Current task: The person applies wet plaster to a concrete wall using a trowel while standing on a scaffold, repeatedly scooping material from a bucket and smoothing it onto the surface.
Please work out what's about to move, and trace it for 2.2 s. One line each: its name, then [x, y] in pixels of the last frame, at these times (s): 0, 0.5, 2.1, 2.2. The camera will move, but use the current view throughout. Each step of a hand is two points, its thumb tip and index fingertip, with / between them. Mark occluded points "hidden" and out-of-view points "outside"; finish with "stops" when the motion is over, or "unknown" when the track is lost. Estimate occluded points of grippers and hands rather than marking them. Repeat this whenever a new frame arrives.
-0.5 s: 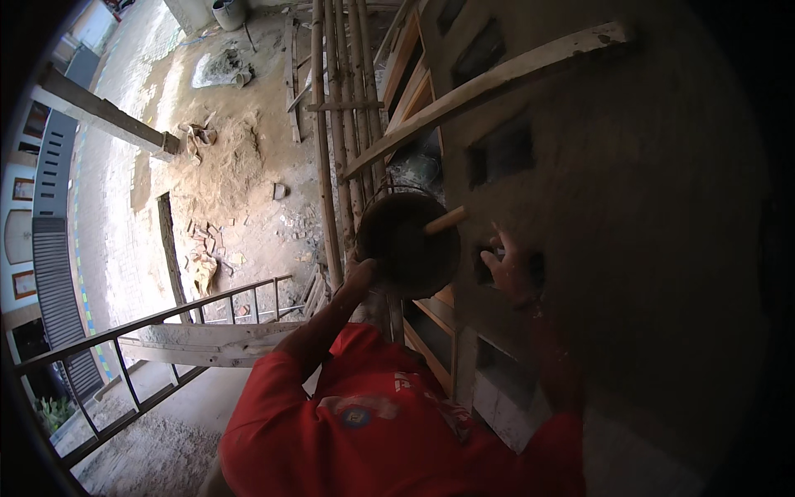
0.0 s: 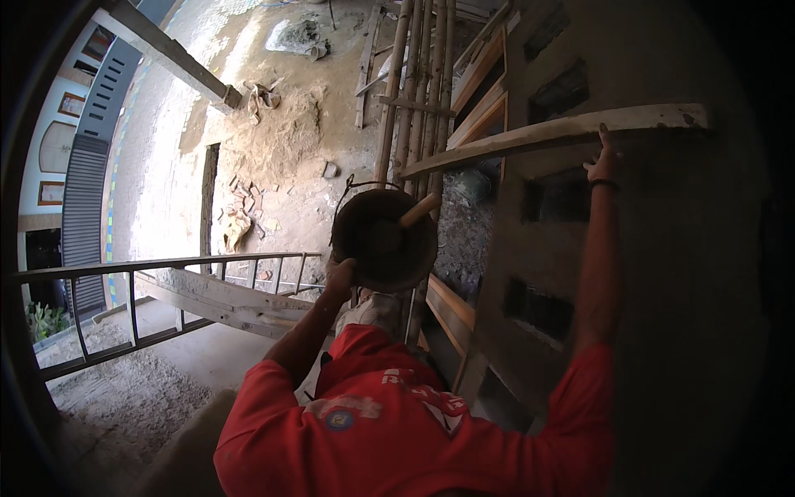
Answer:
black plaster bucket with wooden-handled trowel: [384, 240] [352, 237] [398, 188] [398, 188]
left hand: [355, 262]/[353, 244] [328, 261]/[328, 254] [398, 216]/[395, 220] [400, 222]/[397, 225]
right hand: [599, 125]/[614, 148] [585, 143]/[590, 121] [547, 460]/[571, 436] [550, 463]/[574, 439]

